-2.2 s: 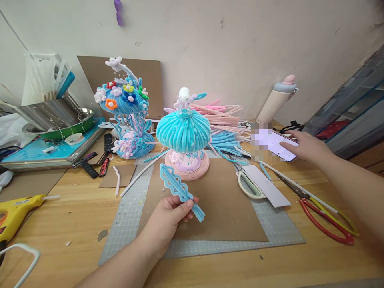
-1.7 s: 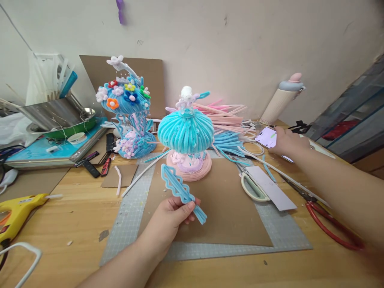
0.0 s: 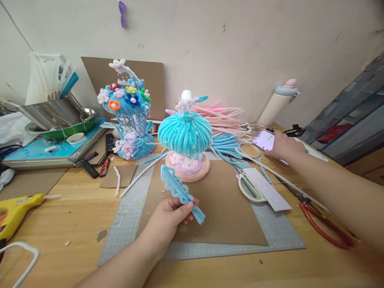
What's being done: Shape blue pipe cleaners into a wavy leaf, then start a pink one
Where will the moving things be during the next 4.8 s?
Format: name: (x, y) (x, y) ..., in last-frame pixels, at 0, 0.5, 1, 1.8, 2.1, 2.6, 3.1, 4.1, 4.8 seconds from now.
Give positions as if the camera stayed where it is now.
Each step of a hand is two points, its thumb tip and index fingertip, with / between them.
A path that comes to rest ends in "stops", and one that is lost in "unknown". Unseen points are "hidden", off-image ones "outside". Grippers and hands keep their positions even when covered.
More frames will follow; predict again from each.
blue pipe cleaner wavy leaf: (181, 193) (182, 195) (174, 190) (179, 193) (183, 189) (181, 195) (184, 194) (190, 188) (191, 188)
left hand: (195, 202)/(198, 203) (195, 204)/(198, 203) (191, 198)/(195, 198) (195, 204)/(198, 212) (191, 197)/(191, 193) (187, 193)/(189, 199) (195, 202)/(193, 209) (201, 208)/(199, 214) (197, 205)/(197, 211)
right hand: (263, 150)/(274, 137) (258, 140)/(258, 134) (194, 204)/(190, 216) (192, 206)/(191, 219) (195, 200)/(195, 214) (193, 204)/(191, 215) (194, 202)/(190, 216) (198, 198)/(189, 207) (198, 198)/(185, 205)

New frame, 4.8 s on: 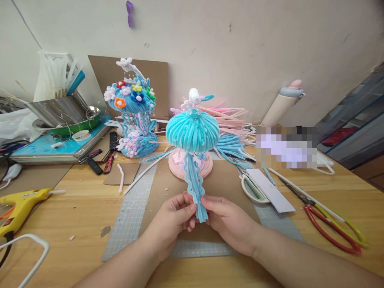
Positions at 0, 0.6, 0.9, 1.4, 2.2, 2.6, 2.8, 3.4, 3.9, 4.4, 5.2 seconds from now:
blue pipe cleaner wavy leaf: (195, 186) (191, 188) (190, 190) (192, 192) (191, 192) (188, 195) (186, 195) (183, 197) (187, 192) (184, 192) (184, 192)
left hand: (201, 204)/(200, 209) (200, 204)/(193, 203) (198, 199)/(195, 202) (198, 201)/(195, 203) (198, 205)/(197, 202) (202, 207)/(198, 204) (201, 208)/(197, 205) (200, 207)/(194, 203) (205, 210)/(198, 198) (201, 202)/(199, 205) (203, 205)/(202, 207)
right hand: (201, 197)/(189, 203) (200, 199)/(195, 209) (200, 199)/(195, 213) (199, 201)/(191, 216) (199, 202)/(201, 207) (200, 202)/(199, 207) (200, 203)/(198, 207) (197, 203)/(199, 207) (202, 195)/(204, 201) (199, 199)/(202, 203) (197, 205)/(201, 206)

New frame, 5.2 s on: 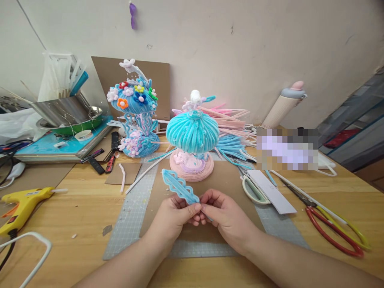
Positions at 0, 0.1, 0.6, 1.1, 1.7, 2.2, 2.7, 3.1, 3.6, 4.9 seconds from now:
blue pipe cleaner wavy leaf: (185, 192) (185, 192) (185, 191) (185, 191) (185, 190) (186, 190) (186, 191) (186, 191) (187, 191) (202, 247)
left hand: (204, 205)/(203, 207) (204, 205)/(204, 206) (198, 201)/(198, 209) (196, 198)/(196, 206) (197, 197)/(197, 206) (197, 198)/(197, 206) (198, 199)/(196, 208) (198, 200)/(198, 207) (199, 201)/(198, 208) (188, 212)/(201, 206)
right hand: (198, 205)/(202, 206) (199, 205)/(204, 205) (201, 208)/(201, 210) (312, 147)/(316, 153) (299, 160)/(304, 148) stops

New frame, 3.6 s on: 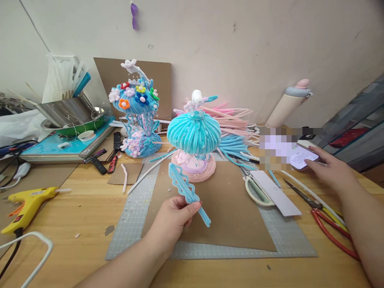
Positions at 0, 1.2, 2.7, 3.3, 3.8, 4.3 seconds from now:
blue pipe cleaner wavy leaf: (188, 192) (204, 250) (185, 189) stops
left hand: (201, 202)/(200, 209) (190, 213)/(203, 207) (198, 200)/(198, 201) stops
right hand: (305, 160)/(310, 148) (304, 159)/(309, 147) (312, 156)/(309, 147) (304, 159)/(309, 147) (304, 160)/(309, 147) unknown

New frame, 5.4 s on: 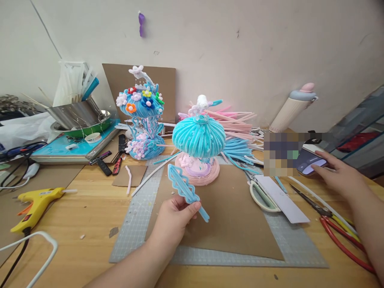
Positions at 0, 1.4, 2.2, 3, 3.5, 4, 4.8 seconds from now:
right hand: (310, 164)/(315, 152) (311, 164)/(315, 152) (310, 164)/(314, 152) (312, 164)/(316, 153) (320, 155)/(326, 146) unknown

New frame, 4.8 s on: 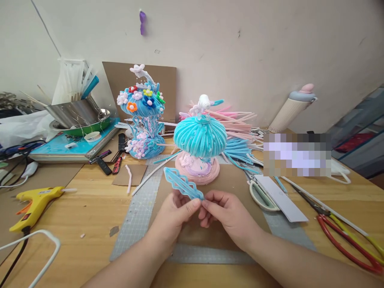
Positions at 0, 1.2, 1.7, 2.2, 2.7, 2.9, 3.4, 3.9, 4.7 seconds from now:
blue pipe cleaner wavy leaf: (188, 188) (188, 194) (189, 193) (189, 194) (188, 195) (188, 195) (189, 195) (192, 195) (191, 199)
right hand: (200, 200)/(201, 211) (201, 204)/(196, 213) (202, 204)/(198, 214) (201, 207)/(203, 219) (200, 206)/(196, 215) (199, 207)/(196, 216) (197, 209)/(197, 221) (199, 207)/(200, 219) (200, 208)/(202, 223)

